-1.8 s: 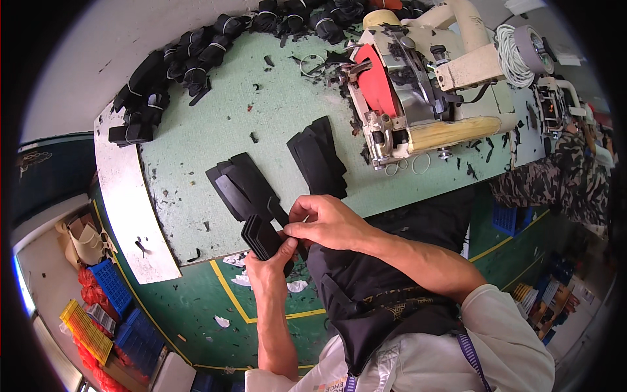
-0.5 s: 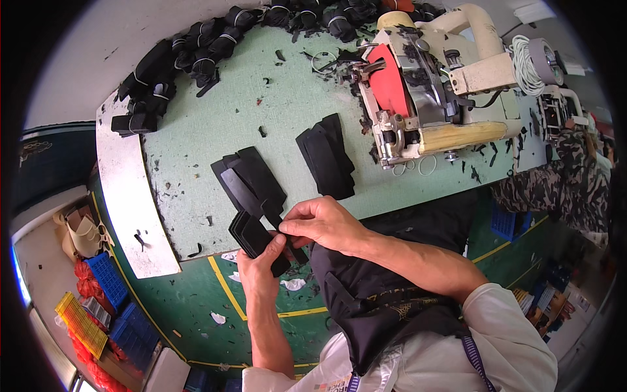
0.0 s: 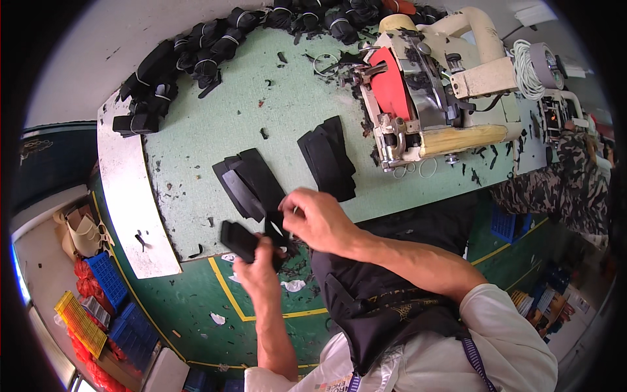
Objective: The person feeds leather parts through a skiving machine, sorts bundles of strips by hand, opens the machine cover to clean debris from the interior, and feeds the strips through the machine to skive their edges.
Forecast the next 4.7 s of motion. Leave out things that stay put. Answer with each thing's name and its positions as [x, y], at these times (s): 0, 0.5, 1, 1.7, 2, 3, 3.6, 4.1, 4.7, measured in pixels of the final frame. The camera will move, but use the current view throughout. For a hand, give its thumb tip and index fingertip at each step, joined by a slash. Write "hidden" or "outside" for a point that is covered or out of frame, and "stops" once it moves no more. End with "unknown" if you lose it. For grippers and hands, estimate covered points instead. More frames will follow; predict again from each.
stack of black leather strips: [247, 245] [234, 255] [290, 230] [272, 235] [266, 237] [254, 246] [275, 230] [269, 225] [281, 219]
black leather strip: [277, 223] [261, 181] hidden hidden hidden hidden hidden hidden hidden
black leather strip: hidden hidden hidden [292, 229] [319, 183] hidden hidden hidden hidden
black leather strip: hidden hidden hidden hidden hidden [264, 184] [286, 183] stops
left hand: [261, 239]/[260, 237] [247, 245]/[246, 240] [295, 235]/[299, 213] [283, 234]/[285, 220] [272, 230]/[269, 221] [260, 244]/[266, 237] [280, 233]/[287, 224] [272, 228]/[282, 221] [286, 234]/[285, 225]
right hand: [286, 212]/[290, 209] [271, 204]/[274, 193] [307, 208]/[313, 194] [295, 220]/[306, 218] [321, 174]/[333, 168] [259, 206]/[271, 190] [289, 219]/[289, 217] [319, 166]/[328, 156] [291, 228]/[293, 224]

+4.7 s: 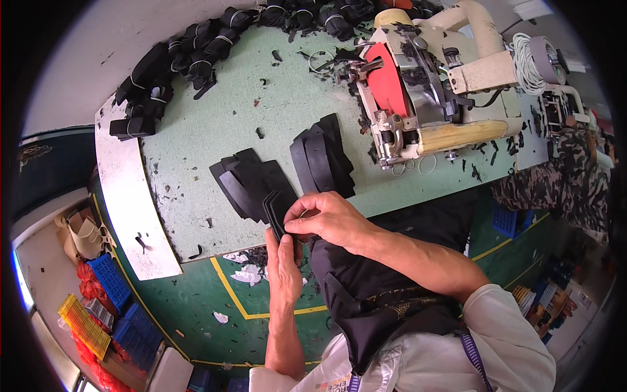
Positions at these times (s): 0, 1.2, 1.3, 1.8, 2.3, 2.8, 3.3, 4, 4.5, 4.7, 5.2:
stack of black leather strips: [277, 220] [269, 228] [262, 234] [233, 247] [272, 221] [284, 224] [289, 224] [260, 234] [277, 223] [295, 215] [325, 227]
black leather strip: hidden hidden hidden hidden hidden hidden hidden [267, 228] [344, 174] hidden hidden
left hand: [282, 235]/[282, 225] [273, 239]/[281, 235] [261, 240]/[268, 233] [242, 245]/[236, 234] [266, 233]/[278, 215] [284, 239]/[298, 230] [286, 240]/[293, 236] [258, 247]/[257, 238] [271, 238]/[273, 223] [294, 235]/[290, 217] [332, 251]/[323, 237]
right hand: [287, 229]/[289, 224] [285, 231]/[287, 220] [281, 228]/[285, 220] [260, 205]/[274, 194] [311, 189]/[322, 170] [290, 234]/[296, 230] [296, 231]/[299, 227] [280, 234]/[284, 226] [345, 166]/[351, 146] [319, 218]/[322, 199] [329, 242]/[332, 237]

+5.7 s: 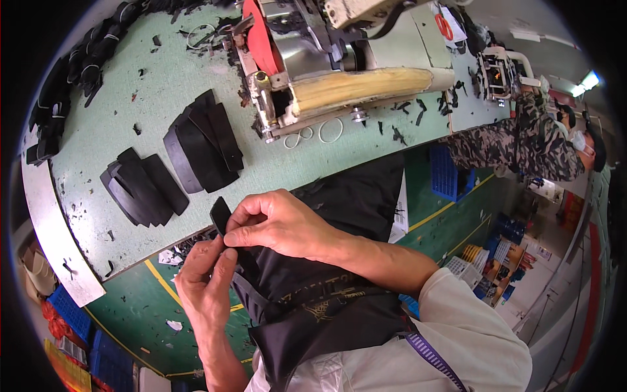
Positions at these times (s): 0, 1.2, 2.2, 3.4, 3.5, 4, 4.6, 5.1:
stack of black leather strips: [228, 230] [150, 245] [164, 213] hidden hidden hidden hidden hidden
red cover sheet: [261, 39] [261, 39] [261, 39] [261, 39] [261, 39] [265, 42] [121, 78] [139, 61]
black leather strip: hidden [176, 196] [192, 146] hidden hidden hidden hidden hidden
left hand: [229, 251]/[223, 236] [143, 255]/[141, 245] [156, 224]/[155, 215] [211, 127]/[202, 112] [207, 85]/[201, 74] [284, 71]/[266, 78] [118, 118]/[123, 126] [125, 104]/[130, 104]
right hand: [230, 241]/[233, 235] [181, 177]/[186, 175] [206, 163]/[204, 143] [348, 143]/[348, 140] [401, 108]/[401, 107] [419, 66]/[422, 60] [432, 110]/[440, 93] [435, 117]/[444, 107]

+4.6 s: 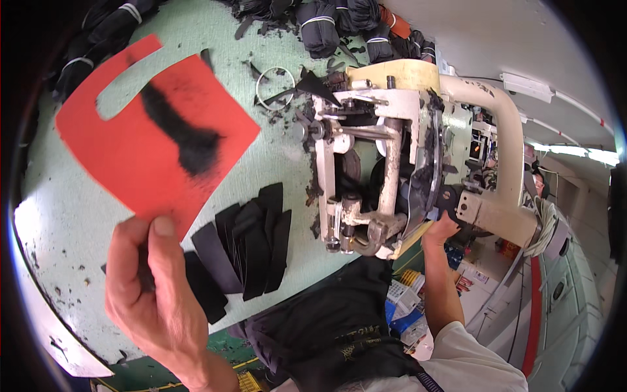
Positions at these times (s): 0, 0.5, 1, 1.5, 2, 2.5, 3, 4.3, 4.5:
red cover sheet: [160, 137] [177, 93] [203, 77] stops
left hand: [159, 221]/[165, 231] [154, 179]/[153, 169] [327, 253]/[339, 216] [337, 227]/[350, 204] [309, 240]/[306, 225] [376, 201]/[370, 205] [374, 213]/[366, 218] [231, 317]/[228, 308] [220, 332]/[225, 335]
right hand: [432, 203]/[444, 192] [440, 221]/[448, 213] [450, 203]/[452, 199] [432, 192]/[436, 182] [445, 199]/[447, 195] [371, 197]/[374, 193] [372, 189]/[381, 178] [447, 155]/[443, 154] [438, 151]/[438, 150]

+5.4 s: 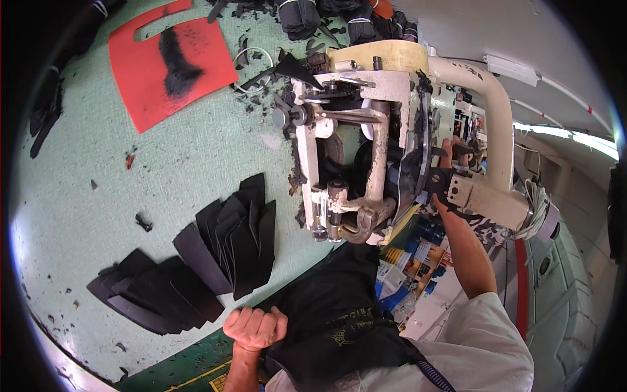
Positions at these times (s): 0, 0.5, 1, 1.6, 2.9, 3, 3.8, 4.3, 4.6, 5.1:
right hand: [451, 143]/[448, 144] [452, 147]/[450, 150] [456, 152]/[453, 157] [456, 151]/[453, 157] [446, 143]/[445, 151] [440, 144]/[441, 148] [428, 135]/[429, 136] stops

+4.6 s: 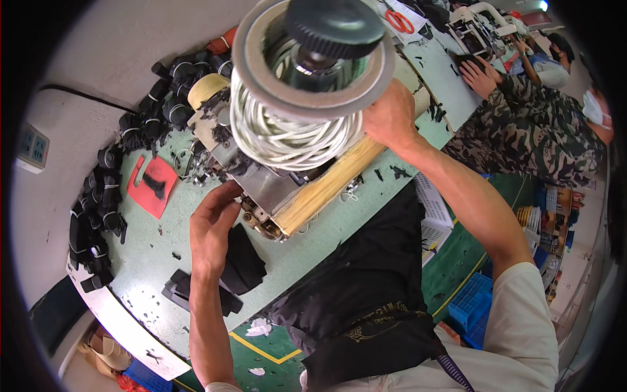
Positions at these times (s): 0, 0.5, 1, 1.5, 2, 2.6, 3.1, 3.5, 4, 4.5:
clump of black leather scraps: hidden hidden hidden hidden hidden hidden hidden [207, 204] [252, 339] hidden
left hand: [234, 205]/[235, 184] [251, 189]/[261, 178] [240, 180]/[250, 178] [251, 207]/[258, 196] [268, 196]/[272, 179] [269, 197]/[267, 181] [271, 199]/[275, 177] [201, 232]/[208, 244] [251, 357]/[249, 352] [220, 259]/[221, 246]
right hand: [349, 86]/[360, 86] [349, 85]/[359, 87] [346, 86]/[358, 89] [346, 88]/[354, 89] [346, 87]/[357, 89] [351, 86]/[362, 87] [354, 86]/[366, 87] [354, 87]/[363, 86] [356, 87]/[368, 75] [363, 107]/[368, 93]

